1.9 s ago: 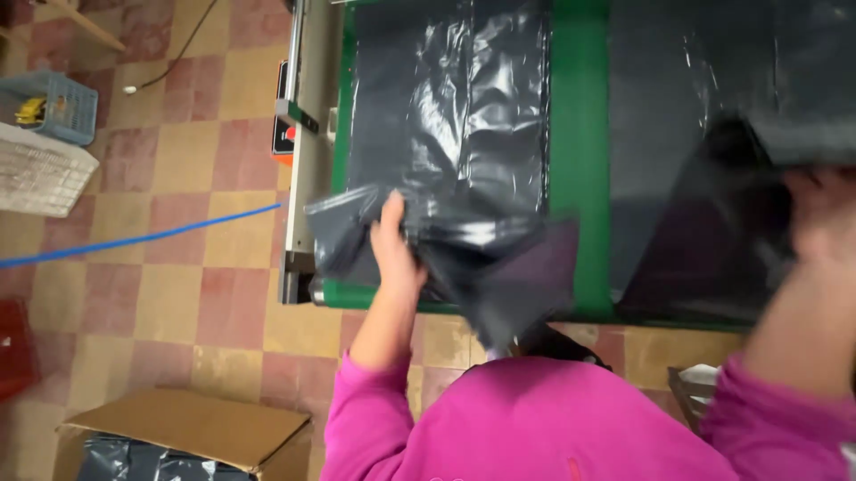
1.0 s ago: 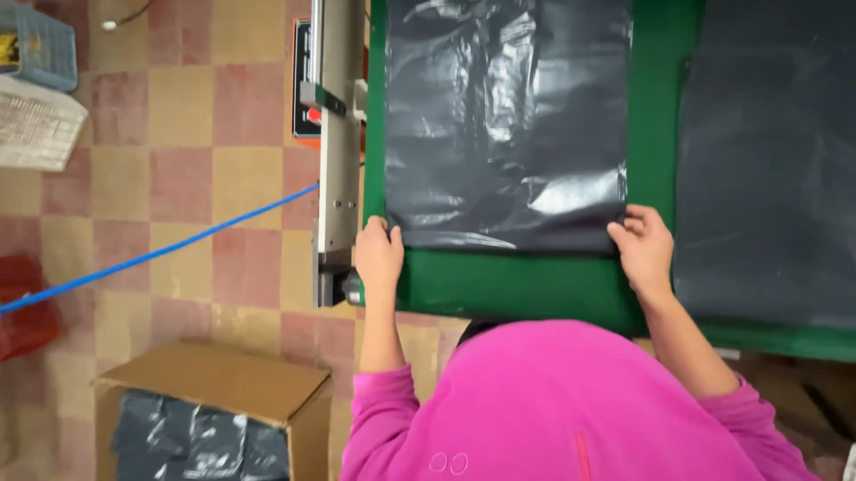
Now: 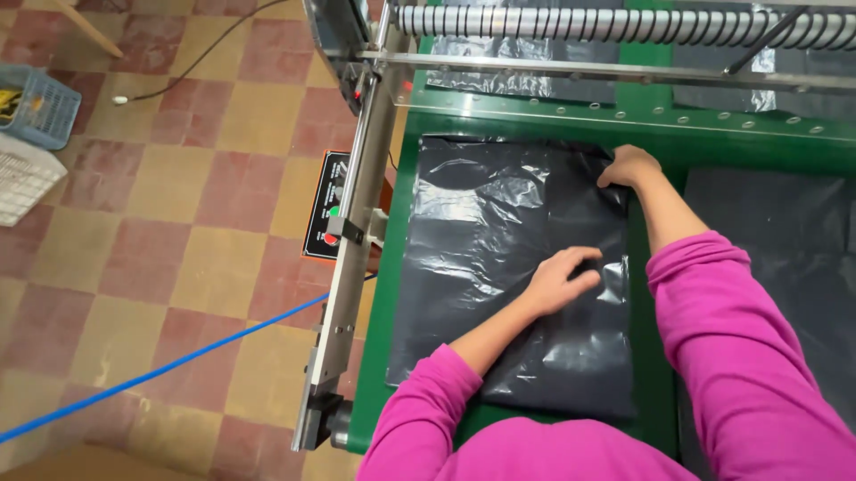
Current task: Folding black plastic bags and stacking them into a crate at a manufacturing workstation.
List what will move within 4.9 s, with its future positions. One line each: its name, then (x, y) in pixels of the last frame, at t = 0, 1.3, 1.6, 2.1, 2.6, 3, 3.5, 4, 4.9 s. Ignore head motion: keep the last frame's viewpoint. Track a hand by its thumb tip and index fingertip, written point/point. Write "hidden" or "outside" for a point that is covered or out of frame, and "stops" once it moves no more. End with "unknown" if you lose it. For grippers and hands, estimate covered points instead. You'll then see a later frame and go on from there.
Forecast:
narrow black plastic bag stack: (515, 274) (524, 363) (539, 349) (572, 415) (575, 411) (495, 364) stops
wide black plastic bag stack: (789, 287) (789, 287) (789, 287) (789, 287) (789, 287) (789, 287) (677, 331) (675, 328) (683, 382)
left hand: (594, 272)/(597, 252) (536, 320)/(533, 285) (469, 353)/(449, 299) (518, 426)/(508, 420) (508, 344)/(483, 339) (617, 298)/(622, 269) (610, 259)/(614, 241) (627, 211)/(618, 187) (617, 388)/(590, 347)
right hand: (601, 183)/(614, 161) (507, 330)/(530, 290) (595, 309)/(639, 279) (542, 464)/(533, 444) (605, 443)/(574, 434) (760, 350)/(755, 334) (756, 265)/(759, 234) (738, 223)/(751, 195) outside/(772, 470)

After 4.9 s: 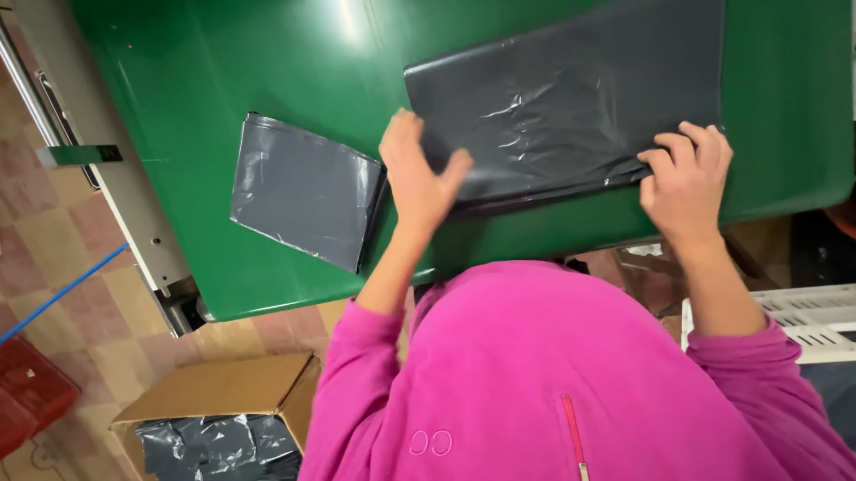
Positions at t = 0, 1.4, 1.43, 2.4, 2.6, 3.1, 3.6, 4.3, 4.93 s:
narrow black plastic bag stack: (308, 191) (308, 191) (308, 191) (386, 294) (415, 317) (667, 317) (805, 277) hidden hidden
wide black plastic bag stack: (568, 114) (606, 239) (573, 261) (346, 350) (381, 392) (693, 384) (817, 298) (779, 413) hidden
left hand: (459, 155)/(418, 123) (529, 200)/(527, 179) (495, 205)/(490, 183) (373, 225)/(361, 204) (389, 308)/(381, 300) (583, 293)/(586, 258) (700, 338)/(693, 323) (497, 336)/(497, 320) (329, 292)/(341, 287)
right hand: (648, 177)/(645, 165) (681, 131)/(664, 89) (643, 124)/(635, 82) (458, 226)/(473, 172) (489, 256)/(505, 199) (697, 330)/(764, 310) (854, 295)/outside (622, 278)/(625, 260) (573, 208)/(559, 199)

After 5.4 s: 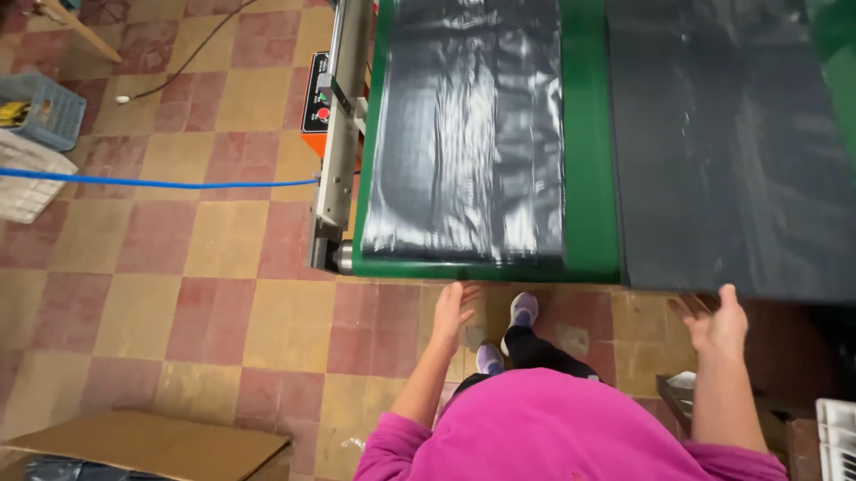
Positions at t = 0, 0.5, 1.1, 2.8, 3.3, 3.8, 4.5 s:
narrow black plastic bag stack: (465, 127) (531, 12) outside (585, 37) (597, 72) (593, 79) (582, 151)
wide black plastic bag stack: (736, 147) (748, 86) (754, 65) stops
left hand: (459, 286)/(468, 287) (469, 191)/(468, 186) (446, 114)/(426, 102) (460, 90)/(495, 103) (492, 113)/(469, 98) (501, 188)/(491, 143) (511, 142)/(496, 153)
right hand: (730, 285)/(710, 281) (838, 160)/(821, 150) (604, 154)/(585, 163) (640, 103)/(641, 99) (600, 161)/(596, 133) (612, 119)/(641, 93) (600, 203)/(569, 203)

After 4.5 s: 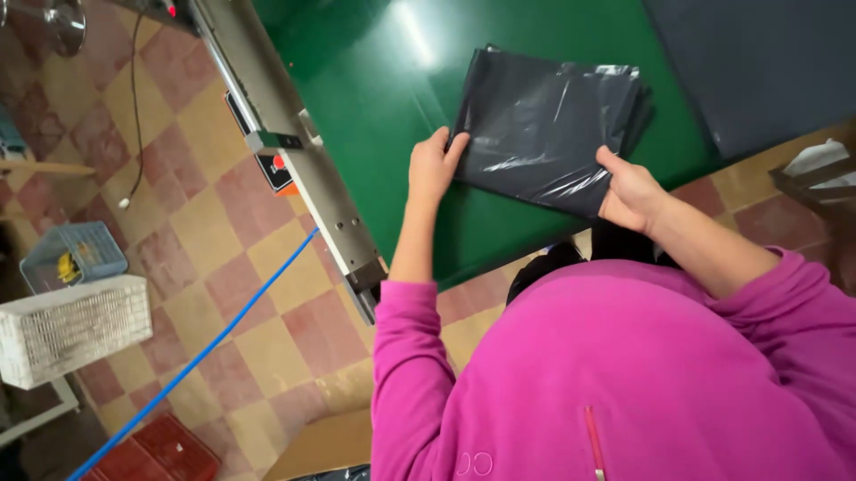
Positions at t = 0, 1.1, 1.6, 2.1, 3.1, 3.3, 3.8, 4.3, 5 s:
narrow black plastic bag stack: (548, 131) (417, 137) (417, 137) (417, 137) (417, 137) (417, 137) (417, 137) (443, 148) (478, 163)
wide black plastic bag stack: (756, 60) outside outside outside outside outside outside (524, 106) (496, 136)
left hand: (463, 131)/(455, 145) outside outside outside (724, 36)/(693, 48) outside outside (433, 115)/(414, 121) (440, 116)/(420, 101)
right hand: (601, 147)/(565, 158) outside outside unknown

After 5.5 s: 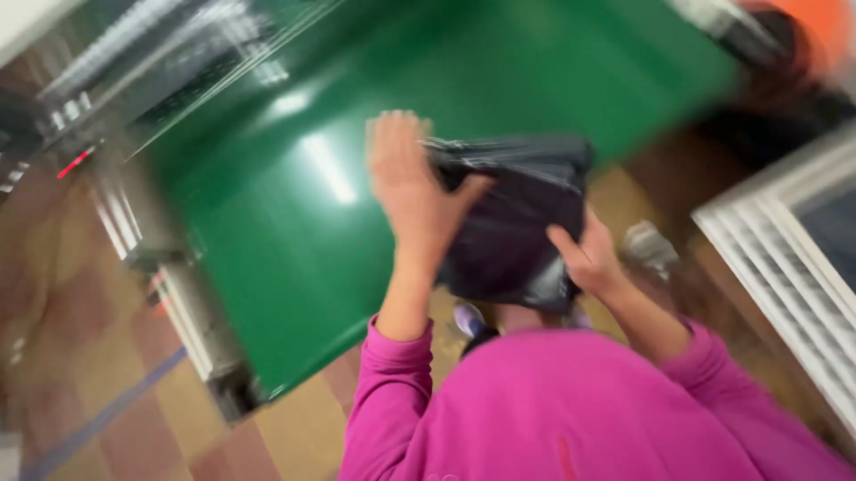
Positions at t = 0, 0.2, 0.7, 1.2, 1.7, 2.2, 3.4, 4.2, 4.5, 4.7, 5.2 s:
narrow black plastic bag stack: (511, 224) (629, 180) (792, 214) (786, 226) outside hidden hidden hidden hidden hidden hidden
wide black plastic bag stack: (511, 218) (619, 176) (780, 215) (777, 221) outside hidden hidden hidden hidden hidden hidden
narrow black plastic bag stack: hidden hidden hidden hidden hidden hidden (302, 252) (344, 170) (354, 168) (347, 173) (378, 195)
wide black plastic bag stack: hidden hidden hidden hidden hidden hidden (478, 131) (454, 79) stops
left hand: (483, 182)/(429, 130) (571, 187)/(547, 162) (745, 240)/(733, 225) (748, 282)/(723, 255) (812, 318)/(789, 289) (463, 394)/(469, 396) (274, 312)/(283, 291) (320, 301)/(309, 310) (337, 298)/(320, 307) (405, 203)/(382, 192) (442, 155)/(427, 138)
right hand: (554, 229)/(556, 200) (677, 213)/(691, 186) (803, 238)/(807, 224) (759, 181)/(768, 143) outside (601, 292)/(591, 285) (573, 56)/(550, 57) (478, 193)/(477, 190) (505, 189)/(505, 172) (461, 124)/(456, 97) (403, 76)/(390, 46)

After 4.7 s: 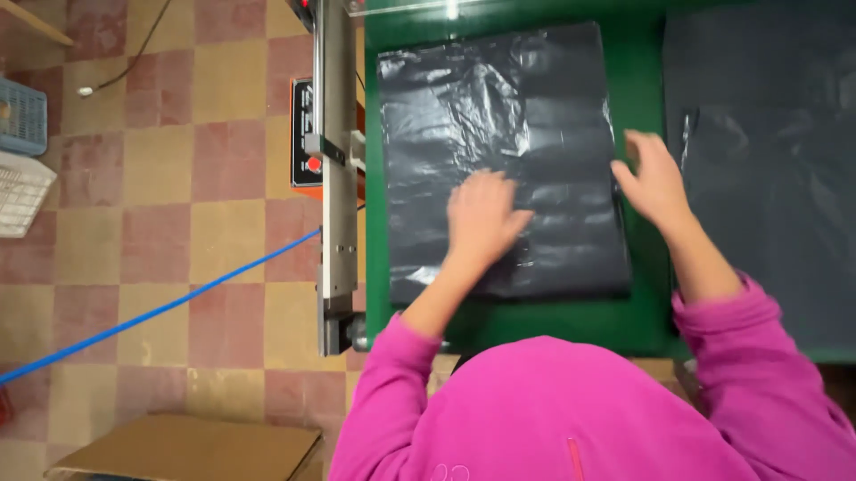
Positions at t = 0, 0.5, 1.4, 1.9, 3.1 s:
narrow black plastic bag stack: (499, 167) (497, 191) (499, 241) (505, 235) (513, 227)
left hand: (524, 218)/(508, 193) (585, 189)/(577, 160) (389, 184)/(400, 182) (429, 189)/(403, 159) (458, 202)/(470, 234)
right hand: (615, 164)/(628, 133) (576, 73)/(582, 34) (602, 280)/(588, 274) (550, 282)/(545, 247) (536, 276)/(535, 267)

